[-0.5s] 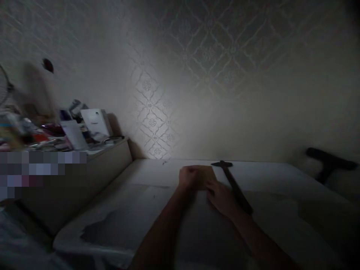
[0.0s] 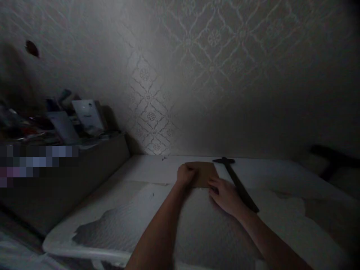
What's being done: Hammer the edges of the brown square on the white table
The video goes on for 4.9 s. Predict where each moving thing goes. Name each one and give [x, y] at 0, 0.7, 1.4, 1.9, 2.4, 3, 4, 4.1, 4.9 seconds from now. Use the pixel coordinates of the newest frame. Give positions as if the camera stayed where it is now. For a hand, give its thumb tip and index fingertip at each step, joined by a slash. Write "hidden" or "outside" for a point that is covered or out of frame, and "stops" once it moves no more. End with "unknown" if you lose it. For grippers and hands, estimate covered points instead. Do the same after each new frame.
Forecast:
hammer with dark handle: [237, 181] [237, 181] [237, 181] [236, 179] [224, 177] [209, 175] stops
left hand: [197, 171]/[198, 169] [195, 171]/[197, 169] [195, 172]/[198, 168] [194, 173]/[197, 169] [200, 180]/[193, 166] [200, 180]/[187, 168] stops
right hand: [211, 189]/[205, 182] [211, 189]/[206, 181] [211, 190]/[207, 182] [232, 181]/[231, 171] unknown

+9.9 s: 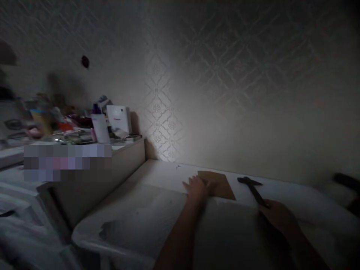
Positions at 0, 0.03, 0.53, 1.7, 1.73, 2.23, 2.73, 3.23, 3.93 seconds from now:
hammer with dark handle: [259, 199] [259, 199] [262, 207] stops
left hand: [212, 181]/[199, 178] [210, 179]/[199, 178] [192, 175]/[188, 172] [180, 172]/[182, 170] [180, 172]/[182, 170] [180, 169]/[180, 170] unknown
right hand: [260, 206]/[257, 205] [259, 205]/[257, 201] [225, 200]/[222, 192] stops

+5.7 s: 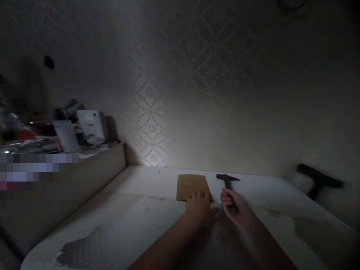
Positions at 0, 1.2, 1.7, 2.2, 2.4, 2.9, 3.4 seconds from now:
hammer with dark handle: [231, 197] [207, 185] [205, 186] [210, 190] stops
left hand: [218, 207]/[211, 196] [215, 187]/[209, 187] [212, 188]/[208, 190] [204, 198]/[201, 187] [204, 202]/[197, 186] [202, 199]/[197, 185] [202, 199]/[197, 186]
right hand: [221, 189]/[229, 192] [201, 194]/[197, 188] [204, 193]/[199, 192] [204, 196]/[201, 187] [203, 201]/[200, 188] [204, 201]/[199, 188] [205, 200]/[201, 191]

